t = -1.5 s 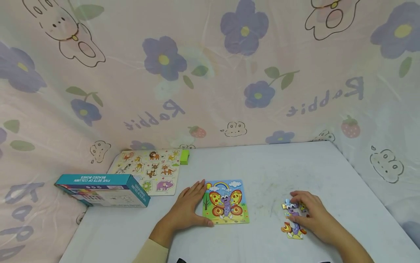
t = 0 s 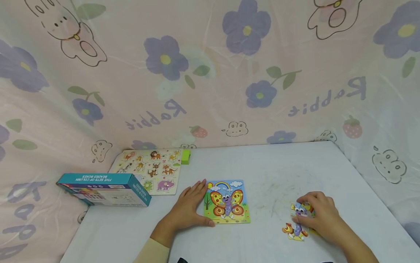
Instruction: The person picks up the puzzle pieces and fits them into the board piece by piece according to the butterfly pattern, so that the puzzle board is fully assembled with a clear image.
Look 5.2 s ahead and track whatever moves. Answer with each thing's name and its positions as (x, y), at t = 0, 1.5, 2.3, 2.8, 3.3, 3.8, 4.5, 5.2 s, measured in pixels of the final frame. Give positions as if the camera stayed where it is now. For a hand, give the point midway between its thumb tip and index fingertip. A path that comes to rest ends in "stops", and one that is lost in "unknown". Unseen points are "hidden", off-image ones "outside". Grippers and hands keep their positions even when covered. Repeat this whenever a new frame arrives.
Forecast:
butterfly face puzzle piece: (301, 210) (254, 210) (227, 200) stops
right hand: (298, 212) (258, 205) (232, 195) (227, 208) (224, 212) (224, 204) (261, 200) (317, 184)

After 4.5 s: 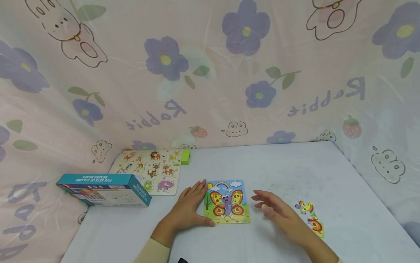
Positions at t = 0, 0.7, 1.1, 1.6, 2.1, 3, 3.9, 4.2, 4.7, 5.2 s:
yellow upper wing puzzle piece: (304, 207) (304, 207) (304, 207) (305, 207) (308, 207) (279, 207) (246, 208) (239, 201) stops
right hand: (261, 200) (316, 184) (327, 184) (304, 207) (304, 206) (282, 204) (253, 205) (245, 199) (243, 196) (239, 209)

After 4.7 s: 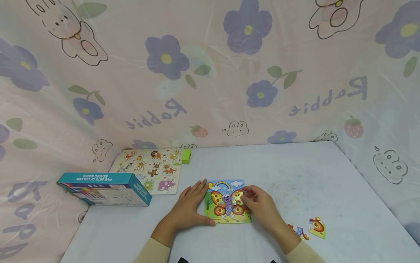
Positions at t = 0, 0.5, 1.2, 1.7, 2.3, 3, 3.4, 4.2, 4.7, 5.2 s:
butterfly lower body puzzle piece: (300, 232) (300, 232) (300, 232) (300, 232) (300, 232) (297, 226) (299, 219) (279, 208) (255, 209) (230, 211)
right hand: (244, 196) (239, 209) (256, 196) (304, 188) (297, 217) (292, 231) (291, 219) (278, 205) (256, 206) (238, 208)

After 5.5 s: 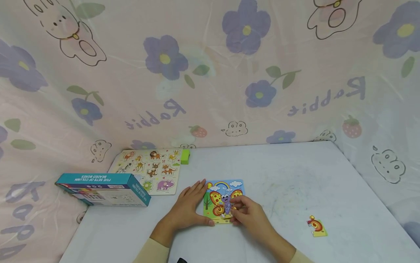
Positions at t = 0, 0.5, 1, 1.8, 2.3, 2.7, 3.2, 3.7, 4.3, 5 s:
orange lower wing puzzle piece: (318, 226) (318, 226) (318, 226) (318, 226) (318, 226) (318, 226) (318, 226) (320, 225) (303, 211) (263, 217)
right hand: (232, 208) (234, 211) (229, 228) (275, 201) (324, 197) (328, 200) (314, 225) (313, 227) (301, 206) (266, 216)

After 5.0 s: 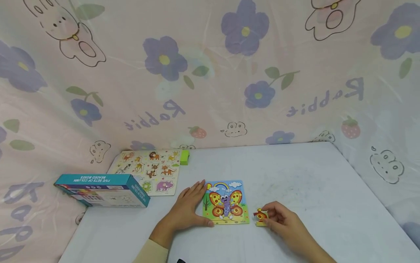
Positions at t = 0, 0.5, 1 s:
orange lower wing puzzle piece: (262, 217) (240, 212) (237, 212)
right hand: (265, 216) (246, 210) (242, 213)

